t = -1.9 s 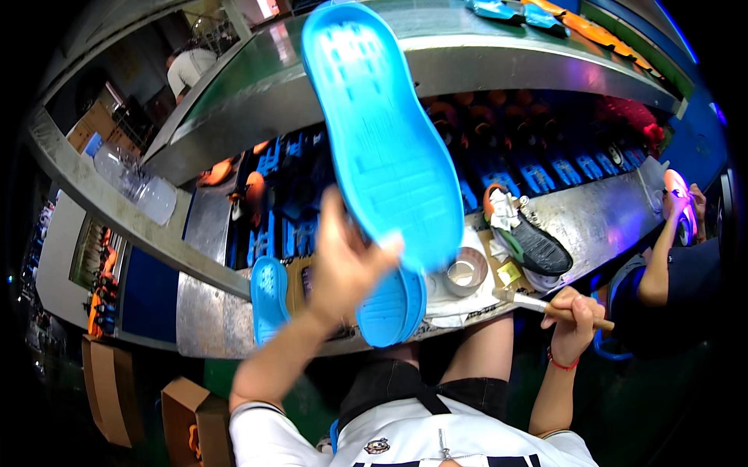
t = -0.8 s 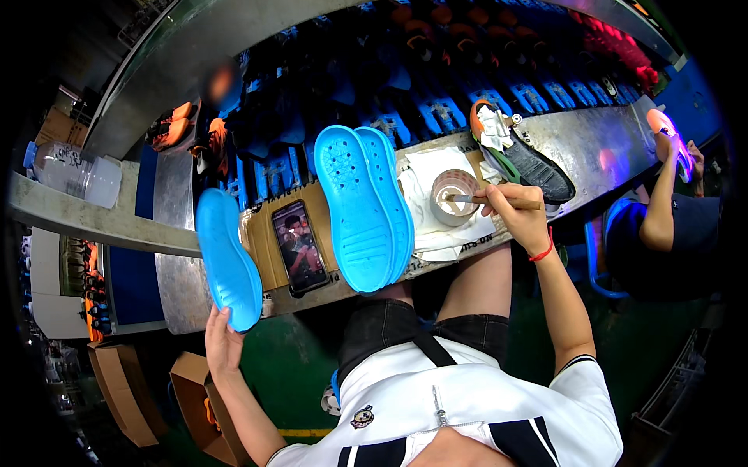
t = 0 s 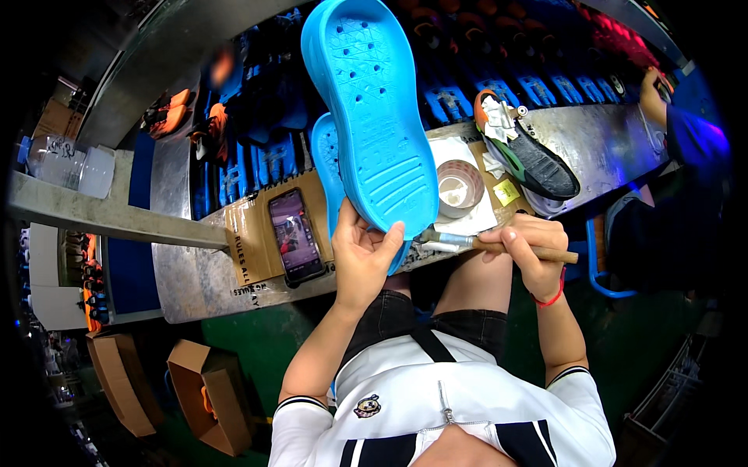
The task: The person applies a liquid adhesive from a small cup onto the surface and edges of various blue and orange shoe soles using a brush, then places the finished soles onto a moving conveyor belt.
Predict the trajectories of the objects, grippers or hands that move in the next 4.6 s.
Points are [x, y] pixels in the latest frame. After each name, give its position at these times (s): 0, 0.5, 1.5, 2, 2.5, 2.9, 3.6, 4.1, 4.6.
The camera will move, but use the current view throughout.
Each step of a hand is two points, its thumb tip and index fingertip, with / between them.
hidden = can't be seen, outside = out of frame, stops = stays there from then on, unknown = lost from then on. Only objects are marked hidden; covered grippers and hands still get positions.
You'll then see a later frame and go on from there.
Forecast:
blue shoe sole: [374, 117] [363, 123] [372, 124] [375, 126] [382, 126] [383, 127] [388, 130] [393, 124] [393, 126]

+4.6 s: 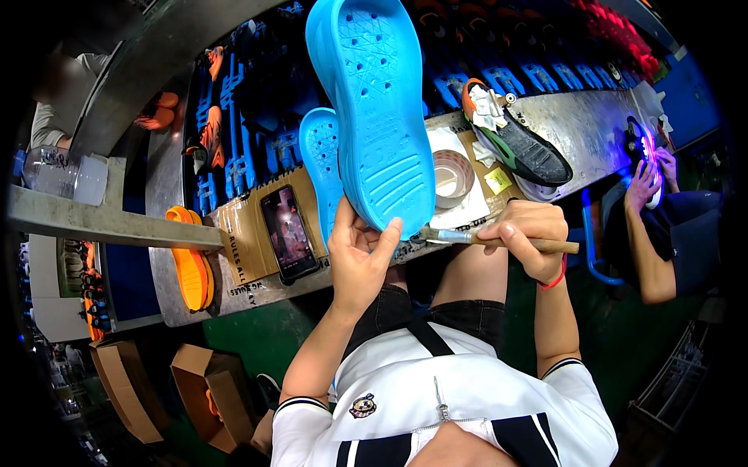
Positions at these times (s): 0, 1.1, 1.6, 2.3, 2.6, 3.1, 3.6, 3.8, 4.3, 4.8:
wooden-handled brush: [497, 239] [565, 227] [533, 217] [505, 179] [516, 196] [489, 236] [487, 240] [495, 236] [506, 232] [510, 231]
blue shoe sole: [374, 117] [374, 50] hidden hidden hidden hidden hidden hidden hidden hidden
blue shoe sole: [323, 175] [323, 175] [323, 175] [327, 175] [349, 139] [356, 117] [371, 117] [376, 117] [374, 116] [384, 114]
left hand: [401, 222]/[373, 183] [399, 194]/[332, 131] [383, 95]/[348, 33] [346, 253]/[325, 206] [386, 223]/[358, 179] [399, 221]/[366, 180] [407, 219]/[367, 171] [408, 220]/[368, 170] [406, 221]/[373, 176] [411, 224]/[380, 179]
right hand: [509, 221]/[489, 232] [593, 219]/[562, 217] [549, 206]/[526, 206] [501, 164]/[488, 170] [525, 179]/[506, 184] [497, 219]/[478, 227] [506, 219]/[485, 227] [508, 218]/[487, 226] [514, 214]/[494, 225] [514, 215]/[496, 224]

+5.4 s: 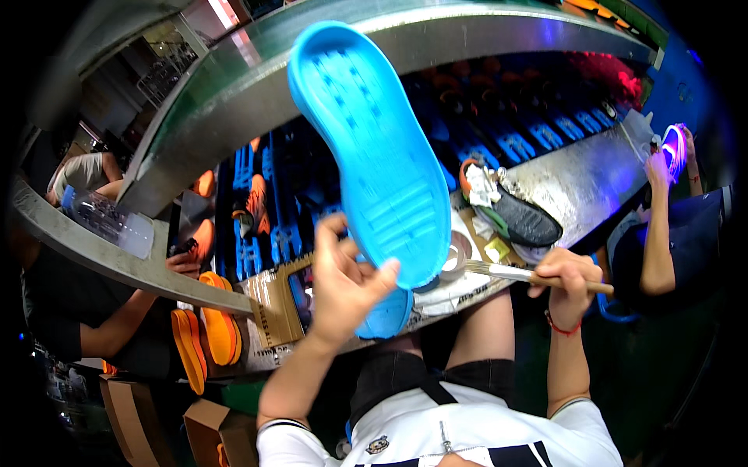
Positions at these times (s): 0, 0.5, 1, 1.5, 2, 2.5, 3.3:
wooden-handled brush: [535, 277] [505, 274] [482, 255] [496, 259] [484, 308] [474, 311] [485, 300]
blue shoe sole: [387, 313] [387, 313] [387, 313] [371, 243] [367, 225] [364, 217] [372, 218]
left hand: [398, 261]/[357, 214] [383, 252]/[369, 219] [359, 303]/[351, 298] [367, 302]/[364, 271] [402, 299]/[376, 264] [405, 295]/[379, 263] [408, 296]/[377, 259]
right hand: [568, 266]/[538, 270] [509, 263]/[496, 265] [473, 247]/[469, 249] [492, 247]/[483, 253] [489, 292]/[474, 300] [479, 297]/[465, 305] [491, 284]/[474, 294]

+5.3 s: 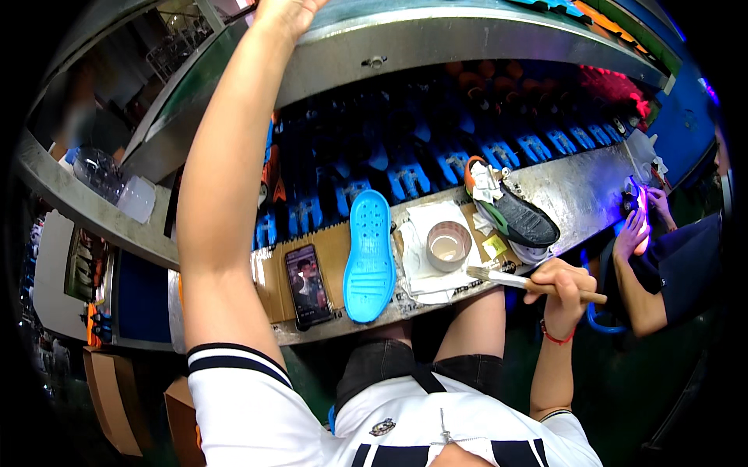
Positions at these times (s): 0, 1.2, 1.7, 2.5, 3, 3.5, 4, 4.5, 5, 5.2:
wooden-handled brush: [535, 285] [483, 248] [503, 253] [471, 288] [475, 291] stops
blue shoe sole: [369, 257] [350, 222] [364, 211] [370, 199] [380, 198] [384, 196] [397, 196] stops
left hand: outside [373, 291]/[359, 259] [394, 277]/[376, 248] [402, 276]/[383, 247] [406, 276]/[388, 248] [405, 276]/[388, 248] [412, 277]/[395, 247] stops
right hand: [559, 274]/[534, 274] [482, 238]/[474, 242] [507, 240]/[494, 248] [476, 277]/[462, 285] [482, 274]/[468, 282] [484, 276]/[470, 284] stops

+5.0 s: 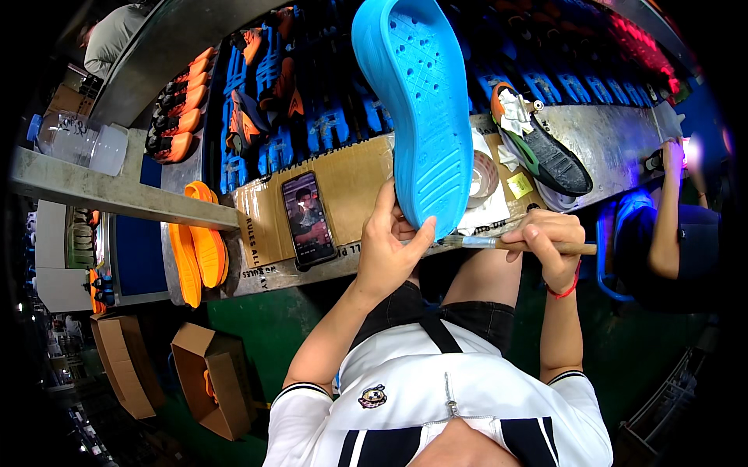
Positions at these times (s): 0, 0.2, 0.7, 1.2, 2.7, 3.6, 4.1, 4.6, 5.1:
wooden-handled brush: [519, 244] [517, 245] [531, 244] [525, 245] [502, 257] [487, 263] [491, 244] [521, 228] [506, 233]
orange shoe sole: [207, 241] [207, 241] [207, 241] [207, 241] [212, 237] [218, 281] [363, 186] [393, 181] [393, 181]
orange shoe sole: [223, 250] [223, 250] [223, 250] [223, 250] [227, 239] [238, 293] [328, 215] [349, 187] [349, 187]
left hand: [435, 220]/[415, 180] [435, 220]/[413, 179] [433, 219]/[413, 182] [433, 219]/[412, 181] [196, 278]/[205, 273] [235, 331]/[234, 317] [365, 266]/[363, 242] [241, 264]/[220, 255] [189, 276]/[192, 278]
right hand: [529, 226]/[509, 233] [530, 225]/[508, 233] [535, 228]/[516, 236] [534, 233]/[514, 240] [527, 244]/[501, 247] [507, 248]/[483, 251] [513, 227]/[484, 232] [551, 216]/[521, 219] [532, 219]/[504, 223]

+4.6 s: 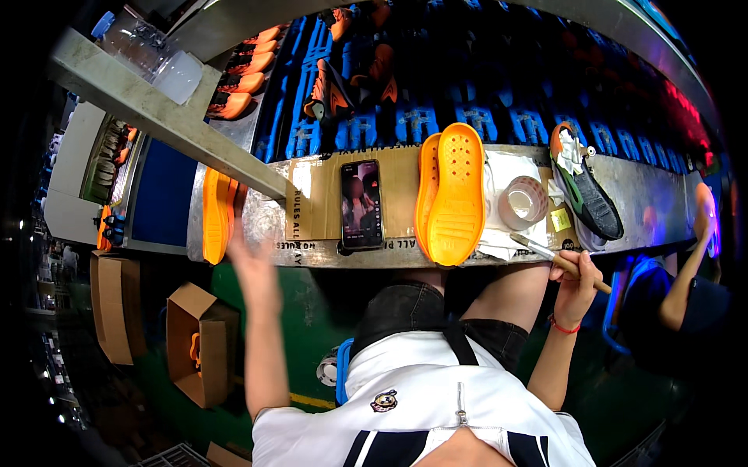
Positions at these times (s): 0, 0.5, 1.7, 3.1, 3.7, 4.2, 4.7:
wooden-handled brush: [559, 260] [547, 262] [562, 253] [568, 223] [570, 218] [544, 262] [547, 257]
orange shoe sole: [457, 194] [457, 194] [457, 194] [431, 168] [438, 158] [449, 147] [457, 145]
stack of orange shoe soles: [219, 215] [213, 216] [301, 211] stops
left hand: [276, 241]/[254, 228] [209, 242]/[211, 245] [297, 248]/[274, 236] [450, 244]/[434, 203] [453, 236]/[440, 199] [465, 228]/[447, 189] [468, 232]/[452, 189]
right hand: [587, 254]/[560, 253] [572, 253]/[546, 253] [581, 241]/[555, 241] [576, 211]/[562, 213] [572, 204]/[557, 206] [558, 247]/[539, 250] [555, 244]/[537, 247]

